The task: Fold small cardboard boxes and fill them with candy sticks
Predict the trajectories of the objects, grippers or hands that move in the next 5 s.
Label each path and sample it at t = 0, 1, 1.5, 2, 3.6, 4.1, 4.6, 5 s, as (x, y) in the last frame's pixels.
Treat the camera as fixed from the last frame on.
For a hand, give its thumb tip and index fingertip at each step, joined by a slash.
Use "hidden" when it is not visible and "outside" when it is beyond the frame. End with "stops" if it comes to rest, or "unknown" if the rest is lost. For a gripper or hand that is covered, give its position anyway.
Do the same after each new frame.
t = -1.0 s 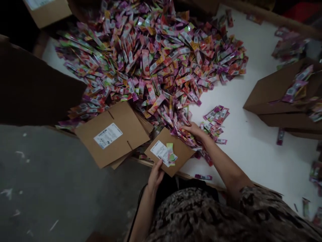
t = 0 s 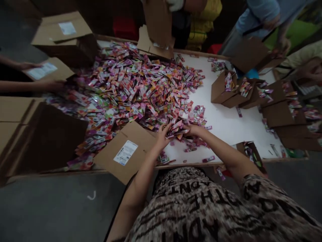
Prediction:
small labeled cardboard box: (178, 132) (180, 128) (174, 125) (170, 123) (231, 148) (234, 155) stops
small labeled cardboard box: (127, 152) (127, 152) (127, 152) (127, 152) (127, 152) (127, 152) (130, 149) (164, 155)
left hand: (174, 136)/(171, 123) (173, 125)/(171, 113) (170, 125)/(169, 113) (170, 123)/(165, 111) (219, 138)/(220, 146) (172, 141)/(172, 141) unknown
right hand: (180, 135)/(177, 130) (185, 133)/(183, 127) (219, 122)/(220, 120) (248, 147)/(248, 147) (232, 156)/(246, 150) (208, 149)/(206, 143) (154, 144)/(154, 138) (189, 145)/(189, 140)

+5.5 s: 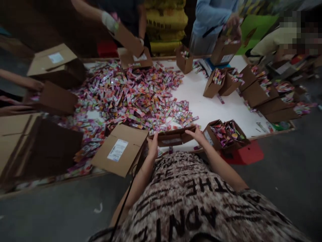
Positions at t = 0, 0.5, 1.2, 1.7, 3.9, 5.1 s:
small labeled cardboard box: (174, 137) (179, 142) (179, 141) (183, 139) (160, 134) (152, 137)
handful of candy sticks: hidden hidden hidden hidden (164, 108) (155, 127)
right hand: (184, 133)/(187, 127) (183, 136)/(185, 131) (184, 136)/(184, 138) (184, 137)/(184, 137) (161, 104)/(168, 101) (163, 131)/(162, 129)

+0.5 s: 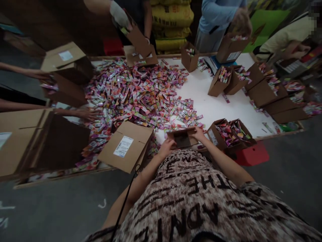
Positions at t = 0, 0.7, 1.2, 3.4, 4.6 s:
small labeled cardboard box: (183, 138) (183, 138) (187, 136) (163, 129) (157, 133)
handful of candy sticks: hidden hidden hidden (168, 104) (159, 123)
left hand: (178, 147)/(175, 143) (181, 141)/(179, 137) (186, 142)/(185, 135) (162, 137)/(161, 139) (163, 138)/(156, 126)
right hand: (187, 133)/(189, 128) (188, 133)/(189, 135) (188, 134)/(188, 134) (165, 101)/(172, 98) (168, 127)/(167, 125)

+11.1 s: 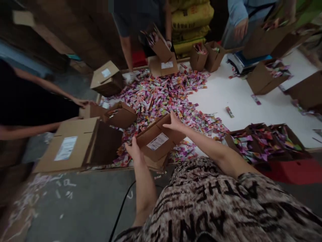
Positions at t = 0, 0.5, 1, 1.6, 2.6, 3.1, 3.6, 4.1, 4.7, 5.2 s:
small labeled cardboard box: (157, 139) (193, 138) (204, 143) (202, 143) (198, 124) (157, 142) (164, 123) (172, 104) (186, 109) (187, 130)
handful of candy sticks: hidden hidden hidden hidden hidden hidden (204, 114) (200, 106) (189, 101) (191, 115)
left hand: (136, 136)/(130, 137) (179, 132)/(176, 129) (202, 151)/(198, 143) (200, 147)/(195, 140) (202, 139)/(199, 122) (149, 154)/(149, 155) unknown
right hand: (165, 125)/(171, 111) (204, 136)/(204, 126) (217, 142)/(213, 136) (208, 142)/(207, 142) (211, 116)/(209, 117) (159, 114)/(156, 113) (198, 107)/(200, 104) (199, 99)/(207, 102) (193, 103)/(191, 97) unknown

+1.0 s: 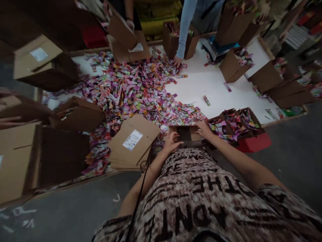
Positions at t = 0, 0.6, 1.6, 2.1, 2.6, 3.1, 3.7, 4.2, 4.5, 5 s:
small labeled cardboard box: (185, 136) (183, 136) (177, 117) (135, 142) (141, 120) (148, 97) (164, 102) (166, 126) (173, 118) (172, 117)
handful of candy sticks: hidden hidden hidden hidden (183, 106) (179, 98) (166, 93) (170, 108) (172, 119) (170, 120)
left hand: (184, 144)/(180, 136) (182, 139)/(176, 133) (183, 132)/(179, 115) (128, 157)/(129, 158) unknown
right hand: (197, 132)/(193, 127) (189, 134)/(188, 134) (189, 107)/(188, 108) (134, 110)/(131, 109) (176, 99)/(179, 96) (177, 91)/(185, 92) (170, 95)/(168, 89) unknown

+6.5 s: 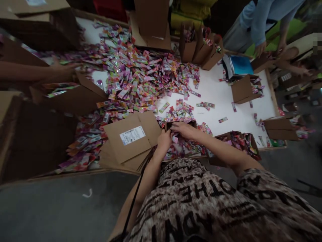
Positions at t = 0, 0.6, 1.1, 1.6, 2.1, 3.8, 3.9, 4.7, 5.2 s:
small labeled cardboard box: (236, 143) (236, 143) (236, 143) (236, 143) (228, 146) hidden hidden hidden hidden
small labeled cardboard box: (180, 136) (176, 134) (181, 130) (205, 150) (200, 154) (222, 98) stops
flat labeled cardboard box: (133, 136) (133, 136) (133, 136) (133, 136) (133, 136) (133, 136) (139, 135) (175, 143) (189, 140)
handful of candy sticks: hidden hidden hidden hidden hidden hidden hidden (140, 91) (165, 102)
left hand: (173, 133)/(171, 132) (166, 128)/(161, 122) (174, 119)/(177, 119) (198, 136)/(203, 141) (203, 149)/(206, 156) (104, 159)/(106, 161) (113, 150)/(110, 153) (144, 97)/(133, 94) (164, 98)/(160, 97)
right hand: (178, 133)/(171, 130) (185, 141)/(190, 122) (191, 141)/(199, 125) (222, 157)/(223, 151) (244, 152)/(242, 151) unknown

